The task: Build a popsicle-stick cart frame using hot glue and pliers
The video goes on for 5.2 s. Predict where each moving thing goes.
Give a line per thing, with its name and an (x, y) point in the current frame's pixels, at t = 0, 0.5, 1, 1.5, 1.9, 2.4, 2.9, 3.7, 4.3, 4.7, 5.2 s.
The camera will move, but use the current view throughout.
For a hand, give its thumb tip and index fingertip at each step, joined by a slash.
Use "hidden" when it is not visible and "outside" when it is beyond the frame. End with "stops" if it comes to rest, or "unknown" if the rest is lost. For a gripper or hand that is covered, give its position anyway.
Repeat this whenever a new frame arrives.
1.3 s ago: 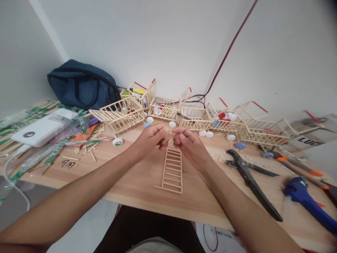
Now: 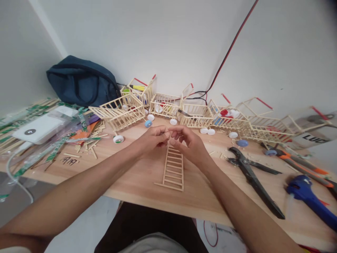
left hand: (175, 132)/(166, 139) (168, 122)/(160, 132) (168, 134)/(168, 137) (164, 133)/(166, 137) (157, 122)/(157, 123) (169, 131)/(166, 135) (167, 136)/(164, 139) (159, 122)/(153, 130) (165, 134)/(160, 139) (163, 142)/(166, 141) (170, 147)/(171, 148)
right hand: (172, 139)/(170, 131) (191, 125)/(179, 120) (188, 128)/(175, 121) (191, 126)/(176, 120) (196, 123)/(182, 116) (194, 124)/(180, 116) (187, 130)/(175, 120) (199, 121)/(188, 127) (189, 147)/(184, 145) (192, 148)/(186, 149) (191, 148)/(184, 149)

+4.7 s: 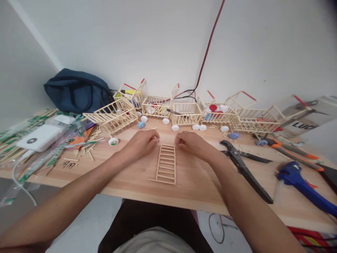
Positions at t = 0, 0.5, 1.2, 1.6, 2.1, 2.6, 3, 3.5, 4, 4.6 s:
long wooden stick ladder panel: (166, 164) (167, 164) (162, 165) (159, 164) (158, 164) (157, 163) (156, 164) (154, 163) stops
left hand: (155, 140)/(159, 140) (163, 145)/(164, 146) (157, 147)/(155, 143) (154, 146)/(151, 144) (154, 146)/(151, 144) (153, 146)/(150, 143) (152, 145)/(149, 143) (151, 144)/(149, 142) (150, 144)/(148, 141) (150, 142)/(147, 140)
right hand: (183, 145)/(178, 146) (183, 144)/(177, 146) (181, 144)/(178, 146) (183, 144)/(180, 147) (184, 143)/(180, 144) (180, 145)/(176, 143) (188, 141)/(182, 139) (182, 145)/(180, 147) (182, 144)/(178, 142) (184, 144)/(181, 146)

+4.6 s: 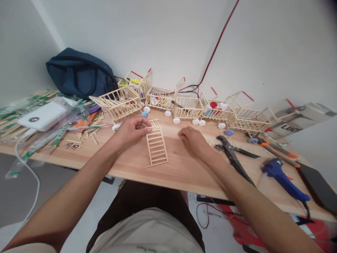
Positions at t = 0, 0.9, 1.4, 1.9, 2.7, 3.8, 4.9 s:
long wooden stick ladder panel: (157, 147) (156, 147) (156, 146) (156, 146) (155, 146) (167, 148) (165, 144)
small wooden stick piece: hidden hidden hidden hidden (203, 139) (176, 128) (191, 126)
left hand: (153, 130)/(150, 128) (153, 130)/(149, 127) (153, 129)/(149, 127) (153, 129)/(149, 127) (155, 129)/(150, 127) (174, 129)/(171, 124) (171, 131)/(171, 125)
right hand: (184, 135)/(180, 138) (184, 134)/(179, 134) (189, 136)/(185, 138) (211, 131)/(218, 138) (204, 137)/(207, 143) (181, 129)/(184, 133) (194, 132)/(192, 128)

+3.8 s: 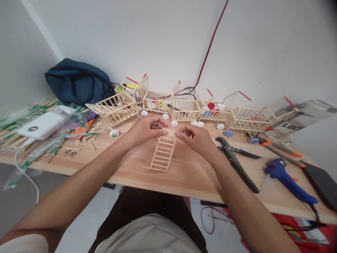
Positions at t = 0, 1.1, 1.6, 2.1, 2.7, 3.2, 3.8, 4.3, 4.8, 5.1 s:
long wooden stick ladder panel: (164, 153) (162, 148) (158, 144) (158, 144) (159, 147) (175, 154) (176, 150) (180, 142) (183, 142) (183, 140)
short wooden stick ladder panel: (150, 128) (150, 128) (150, 128) (150, 128) (150, 128) (150, 128) (151, 128) (160, 124) (171, 127) (168, 127)
small wooden stick piece: (173, 131) (189, 129) (191, 129) hidden hidden hidden hidden hidden hidden hidden
left hand: (170, 133)/(167, 128) (168, 135)/(168, 129) (161, 132)/(160, 126) (163, 131)/(161, 126) (165, 133)/(163, 128) (179, 136)/(178, 127) (155, 127)/(154, 121) (163, 129)/(163, 121) (171, 121)/(177, 126) (169, 123)/(174, 124)
right hand: (178, 133)/(181, 137) (192, 135)/(190, 131) (195, 131)/(194, 130) (218, 115)/(207, 130) (201, 125)/(201, 123) (180, 134)/(177, 132) (183, 134)/(182, 136) (185, 130)/(183, 131) (189, 128)/(185, 130) (188, 128)/(184, 128)

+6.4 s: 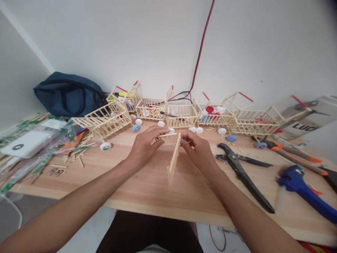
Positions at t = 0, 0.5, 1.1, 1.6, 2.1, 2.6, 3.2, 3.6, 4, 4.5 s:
long wooden stick ladder panel: (174, 155) (175, 158) (175, 163) (176, 163) (176, 163) (176, 164) (175, 163) (173, 164) (172, 164) (171, 164)
short wooden stick ladder panel: (168, 138) (167, 139) (164, 143) (161, 145) (163, 146) stops
left hand: (163, 140)/(170, 132) (163, 141)/(172, 135) (169, 143)/(176, 139) (167, 144)/(176, 139) (168, 143)/(175, 138) (168, 143)/(174, 141) (168, 143)/(174, 142) (167, 142)/(174, 142) (166, 143)/(171, 137) (166, 143)/(170, 139)
right hand: (182, 140)/(178, 141) (181, 140)/(176, 140) (177, 144)/(172, 142) (176, 146)/(171, 142) (175, 146)/(169, 142) stops

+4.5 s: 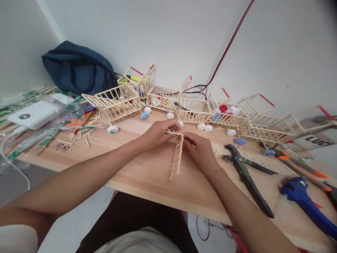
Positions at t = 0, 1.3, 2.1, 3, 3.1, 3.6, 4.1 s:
long wooden stick ladder panel: (176, 157) (180, 149) (179, 151) (176, 152) (176, 151) (173, 152) (173, 154)
short wooden stick ladder panel: (174, 136) (167, 121) (168, 127) (166, 125) (170, 128) (175, 131) (176, 134)
left hand: (175, 135)/(180, 131) (166, 119)/(168, 117) (166, 126)/(167, 124) (166, 128)/(169, 128) (170, 130)/(174, 132) (179, 134)/(181, 135) (181, 135)/(182, 136)
right hand: (183, 140)/(176, 136) (190, 135)/(185, 134) (188, 135)/(184, 135) (185, 136)/(179, 133) (184, 137)/(178, 133) (183, 137)/(179, 134) (183, 139)/(182, 136)

